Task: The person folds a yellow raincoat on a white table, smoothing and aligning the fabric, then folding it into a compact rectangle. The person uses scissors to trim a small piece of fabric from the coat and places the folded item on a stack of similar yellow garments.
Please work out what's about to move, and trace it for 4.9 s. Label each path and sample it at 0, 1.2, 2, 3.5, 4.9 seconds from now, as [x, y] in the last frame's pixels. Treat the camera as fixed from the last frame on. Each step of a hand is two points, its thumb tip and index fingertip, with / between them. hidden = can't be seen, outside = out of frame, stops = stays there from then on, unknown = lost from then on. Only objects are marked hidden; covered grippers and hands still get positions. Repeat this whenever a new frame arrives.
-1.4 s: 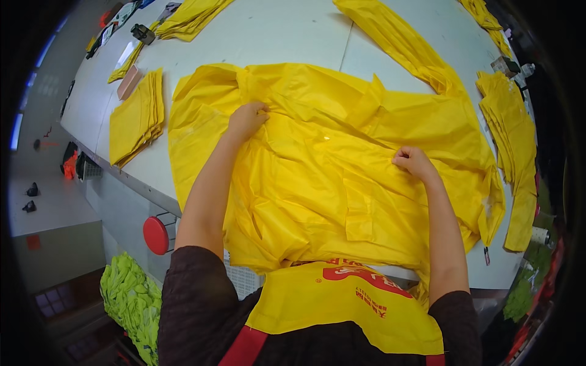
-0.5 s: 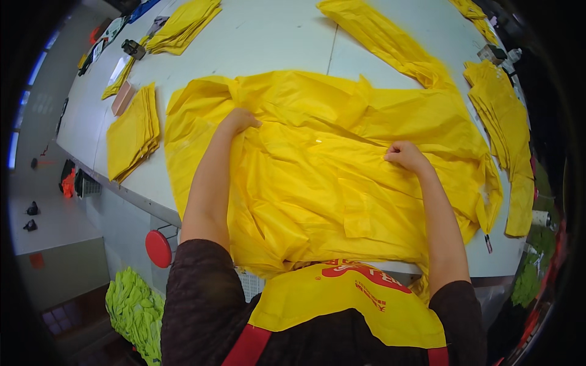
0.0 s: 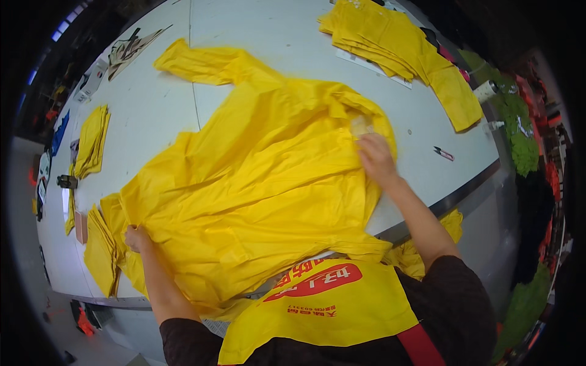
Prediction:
yellow raincoat: [261, 183] [265, 246] [215, 341] [229, 166] [245, 174]
left hand: [141, 222]/[136, 226] [297, 325]/[277, 329] outside [169, 265]/[158, 266] [157, 290]/[151, 290]
right hand: [364, 150]/[361, 143] [296, 138]/[287, 112] outside [454, 212]/[445, 209] [424, 192]/[414, 173]

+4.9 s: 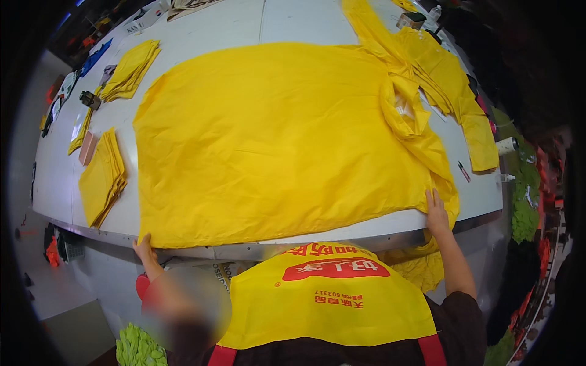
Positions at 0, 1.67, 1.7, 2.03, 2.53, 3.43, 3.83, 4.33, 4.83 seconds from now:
yellow raincoat: [284, 142] [267, 127] [266, 127] [238, 104] [227, 142] [286, 128] [282, 137] [271, 152] [253, 157]
left hand: [146, 234]/[138, 233] [156, 97]/[157, 96] [157, 98]/[157, 97] [82, 102]/[91, 98] unknown
right hand: [433, 212]/[429, 191] [364, 63]/[359, 58] [363, 63]/[359, 59] [376, 58]/[379, 57] [387, 50]/[388, 52] [350, 102]/[361, 88] [377, 144]/[389, 128] [346, 187]/[350, 158] [366, 224]/[361, 217]

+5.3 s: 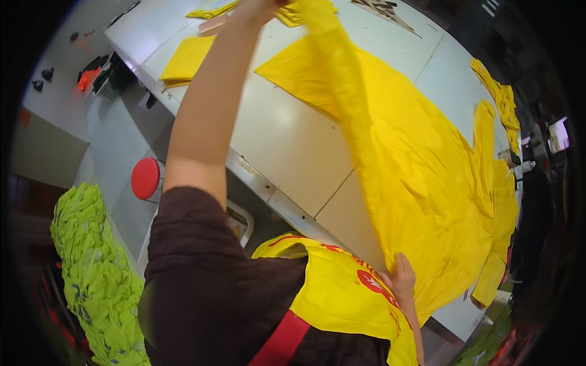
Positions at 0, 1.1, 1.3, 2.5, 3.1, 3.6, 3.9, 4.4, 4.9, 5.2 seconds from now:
yellow raincoat: [407, 169] [405, 205] [402, 205] [398, 189] [423, 211] [418, 200] [418, 201] [391, 191] [392, 181] [390, 174]
left hand: outside [358, 226]/[369, 213] [393, 290]/[412, 284] [385, 164]/[388, 145] [339, 174]/[334, 168] [290, 157]/[285, 154] [280, 170]/[270, 148] [269, 167]/[262, 148] [328, 145]/[335, 142] [329, 165]/[335, 171]
right hand: [391, 271]/[399, 256] [387, 320]/[379, 309] [395, 323]/[396, 314] [401, 293]/[404, 290] [447, 289]/[449, 287] [478, 259]/[469, 252] [482, 253]/[486, 250] [463, 285]/[467, 281] [440, 248]/[449, 237] [416, 243]/[428, 233]

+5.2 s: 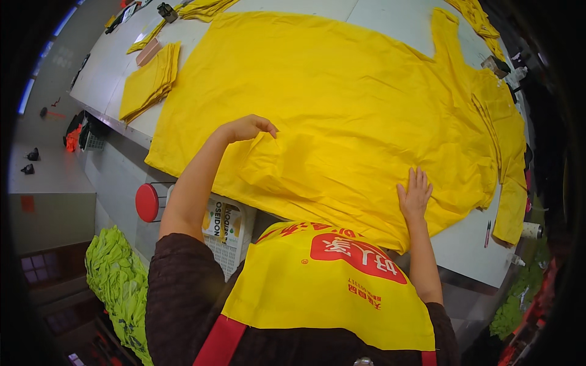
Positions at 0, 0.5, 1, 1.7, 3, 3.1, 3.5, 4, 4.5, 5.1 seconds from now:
yellow raincoat: [330, 119] [309, 123] [301, 119] [311, 132] [312, 149] [315, 150] [318, 141] [340, 140] [354, 134] [338, 121]
left hand: [264, 135]/[272, 138] [253, 153]/[263, 146] [242, 137]/[237, 139] [245, 171]/[238, 156] [159, 157]/[160, 158] [173, 127]/[174, 130] [251, 127]/[246, 113] [271, 157]/[264, 137] [350, 125]/[348, 106] [433, 139]/[434, 111]
right hand: [400, 185]/[412, 170] [402, 186]/[413, 171] [402, 186]/[413, 170] [406, 199]/[420, 181] [438, 252]/[435, 245] [443, 227]/[440, 220] [428, 197]/[436, 201] [416, 201]/[434, 186] [448, 131]/[453, 129] [457, 79]/[460, 81]

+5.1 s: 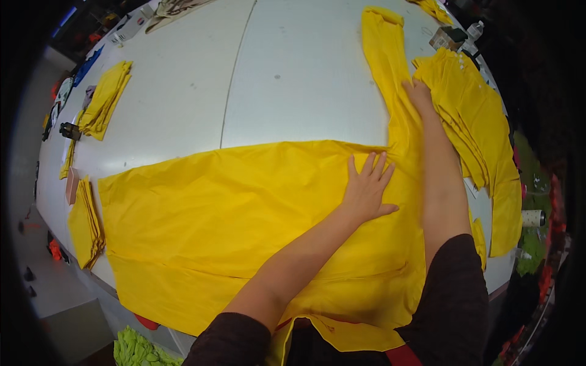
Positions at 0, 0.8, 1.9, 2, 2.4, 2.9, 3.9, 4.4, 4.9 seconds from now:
yellow raincoat: [270, 229] [288, 247] [267, 262] [269, 266] [269, 260] [248, 251] [242, 269] [236, 314] [232, 302]
left hand: [396, 207]/[391, 165] [314, 262]/[318, 245] [172, 246]/[168, 245] [148, 242]/[155, 251] [158, 227]/[166, 233] [150, 201]/[148, 195] [165, 206]/[161, 197] [183, 320]/[181, 316] [148, 305]/[146, 302]
right hand: [408, 83]/[413, 83] [370, 223]/[363, 190] [430, 218]/[426, 203] [427, 219]/[423, 205] [390, 177]/[386, 162] [344, 172]/[351, 146] [423, 190]/[422, 183] [408, 312]/[408, 305] [318, 335]/[321, 309]

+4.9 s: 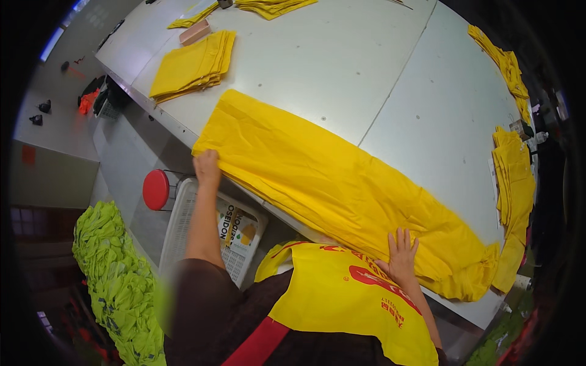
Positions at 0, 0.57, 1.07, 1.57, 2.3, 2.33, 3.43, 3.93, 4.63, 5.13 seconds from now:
yellow raincoat: [339, 188] [338, 178] [335, 175] [348, 184] [365, 190] [365, 190] [380, 202] [418, 218] [400, 219] [404, 221]
left hand: [216, 159]/[218, 156] [238, 120]/[222, 112] [230, 121]/[234, 118] [273, 132]/[278, 124] [316, 177]/[312, 165] [314, 179]/[309, 165] [330, 239]/[339, 226] [350, 196]/[351, 181] [354, 198]/[355, 183] [355, 198]/[356, 183]
right hand: [376, 260]/[392, 235] [397, 257]/[406, 234] [271, 107]/[280, 112] [241, 201]/[246, 174] [279, 126]/[285, 115] [279, 128]/[284, 115] [244, 120]/[244, 117] [473, 236]/[470, 220] [462, 234]/[466, 237] [454, 247]/[453, 248]

